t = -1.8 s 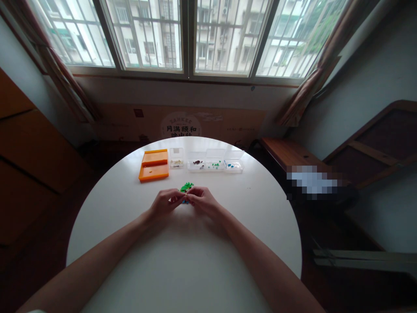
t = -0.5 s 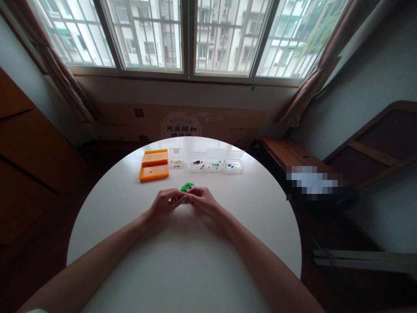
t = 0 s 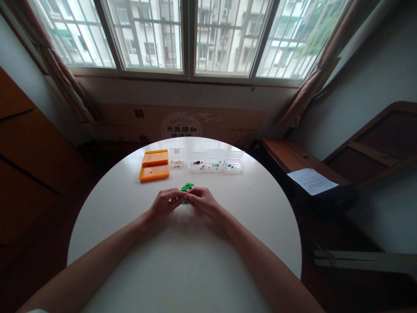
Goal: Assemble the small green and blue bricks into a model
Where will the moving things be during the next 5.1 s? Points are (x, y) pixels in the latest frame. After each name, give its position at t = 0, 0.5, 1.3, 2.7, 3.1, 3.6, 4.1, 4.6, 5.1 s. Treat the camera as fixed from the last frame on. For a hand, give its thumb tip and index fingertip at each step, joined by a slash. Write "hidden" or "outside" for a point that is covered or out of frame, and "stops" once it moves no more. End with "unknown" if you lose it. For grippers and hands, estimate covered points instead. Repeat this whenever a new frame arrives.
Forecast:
small cream brick: (186, 193) (185, 193) (186, 193) (185, 193) (195, 183) (189, 169) (181, 163) hidden hidden
left hand: (184, 199)/(187, 196) (184, 199)/(187, 196) (184, 198)/(188, 194) (184, 198)/(186, 196) (178, 185)/(177, 187) (176, 182)/(177, 184) (178, 183)/(179, 186) (179, 185)/(179, 188) (179, 186)/(179, 189)
right hand: (186, 195)/(185, 197) (186, 194)/(186, 196) (188, 193)/(187, 195) (187, 195)/(186, 195) (196, 183)/(195, 184) (187, 164)/(189, 166) (183, 161)/(184, 159) (203, 180)/(199, 179) (199, 190)/(193, 189)

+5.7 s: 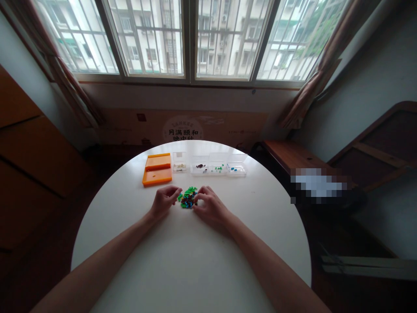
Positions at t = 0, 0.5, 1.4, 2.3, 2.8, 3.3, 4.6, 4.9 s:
left hand: (182, 191)/(181, 193) (187, 198)/(188, 197) (189, 203)/(191, 202) stops
right hand: (195, 206)/(194, 204) (193, 199)/(193, 197) stops

